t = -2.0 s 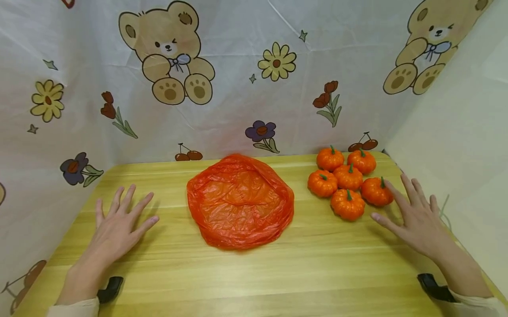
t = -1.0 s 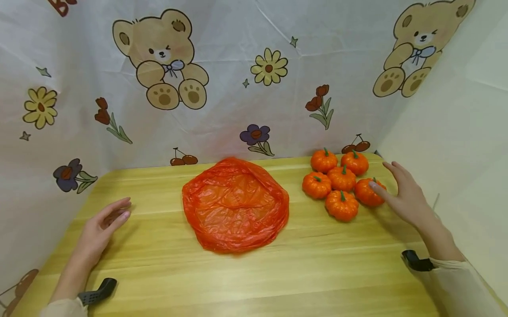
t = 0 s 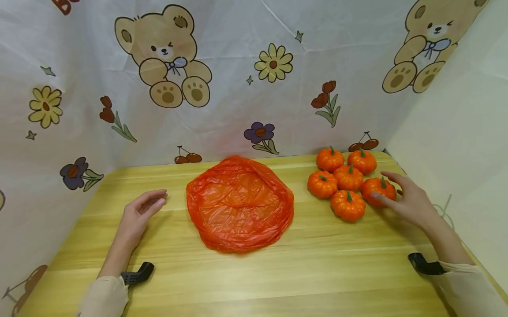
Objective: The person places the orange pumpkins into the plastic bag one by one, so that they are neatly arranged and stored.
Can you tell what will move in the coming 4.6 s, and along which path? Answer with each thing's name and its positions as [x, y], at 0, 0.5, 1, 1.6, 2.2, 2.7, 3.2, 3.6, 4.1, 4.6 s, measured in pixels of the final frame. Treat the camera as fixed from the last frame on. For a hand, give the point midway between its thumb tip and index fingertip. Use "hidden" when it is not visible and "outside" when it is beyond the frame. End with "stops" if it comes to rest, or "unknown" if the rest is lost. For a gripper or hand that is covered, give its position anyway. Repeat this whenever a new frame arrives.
small orange pumpkin: [379, 193] [378, 191] [379, 191] [381, 189] [386, 172] [364, 159] [342, 152] [329, 152] [301, 151] [267, 157]
left hand: [165, 197] [191, 188] [200, 191] stops
right hand: [382, 183] [379, 187] [379, 188] [382, 185] [387, 166] [368, 154] [344, 148] [329, 148] [302, 148] [266, 154]

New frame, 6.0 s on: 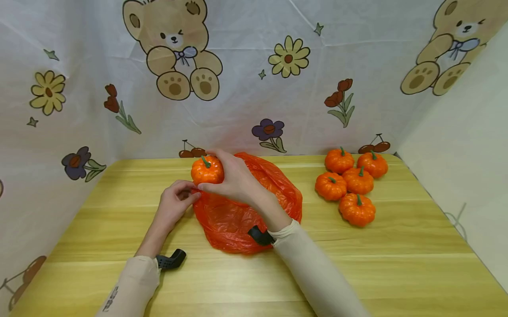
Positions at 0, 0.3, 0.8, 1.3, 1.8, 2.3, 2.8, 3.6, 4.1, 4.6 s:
small orange pumpkin: [207, 172] [204, 178] [206, 182] [209, 187] [209, 190] stops
right hand: [206, 169] [202, 176] [204, 181] [208, 188] [208, 189] [218, 179] [245, 171] [301, 162] [336, 167] [365, 177]

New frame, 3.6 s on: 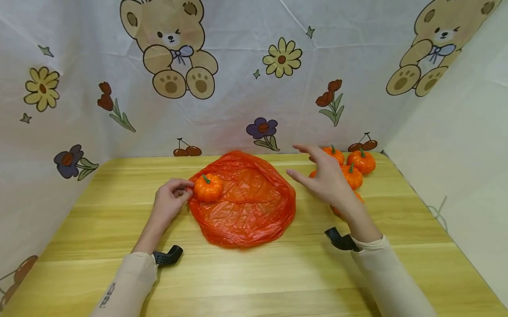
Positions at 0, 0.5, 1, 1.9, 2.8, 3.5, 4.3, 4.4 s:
small orange pumpkin: [341, 208] [341, 208] [341, 208] [341, 208] [348, 207] [345, 207] [348, 192] [347, 189]
right hand: [295, 158] [327, 163] [355, 173] [364, 184] [353, 208] [348, 207] [351, 192] [350, 190]

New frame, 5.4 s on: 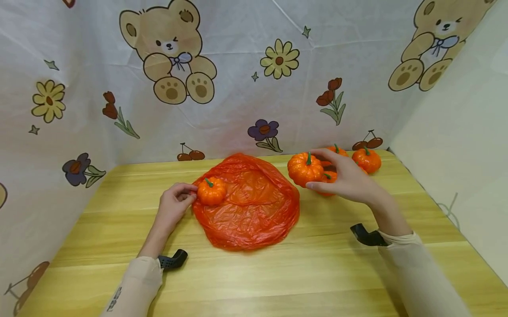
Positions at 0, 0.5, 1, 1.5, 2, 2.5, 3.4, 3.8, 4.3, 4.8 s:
small orange pumpkin: [306, 170] [278, 175] [245, 189] [227, 203] [224, 211] stops
right hand: [310, 169] [281, 176] [248, 189] [230, 204] [226, 212] [227, 216] [237, 201] [258, 186] [298, 169] [343, 161]

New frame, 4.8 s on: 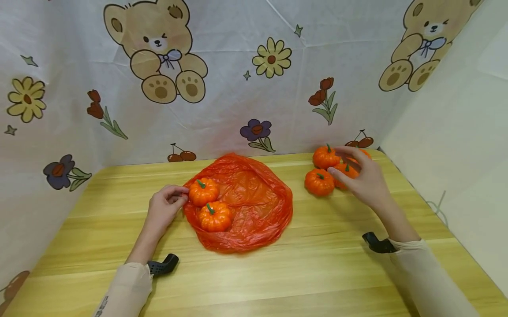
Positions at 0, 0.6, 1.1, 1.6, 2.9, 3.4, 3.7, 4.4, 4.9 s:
small orange pumpkin: [344, 175] [344, 175] [344, 175] [344, 176] [349, 168] [335, 167] [323, 171] [289, 187] [260, 202]
right hand: [336, 160] [354, 164] [350, 171] [349, 174] [354, 167] [341, 165] [329, 169] [294, 186] [262, 201]

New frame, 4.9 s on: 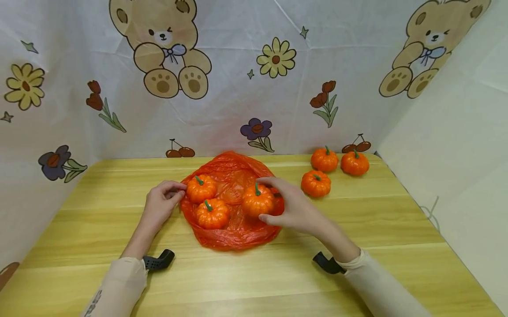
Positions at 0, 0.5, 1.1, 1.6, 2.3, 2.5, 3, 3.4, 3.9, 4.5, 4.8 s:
small orange pumpkin: [259, 201] [247, 212] [245, 218] stops
right hand: [261, 200] [250, 211] [248, 216] [262, 194] [316, 157] [323, 156] [326, 162] [323, 170] [316, 179] stops

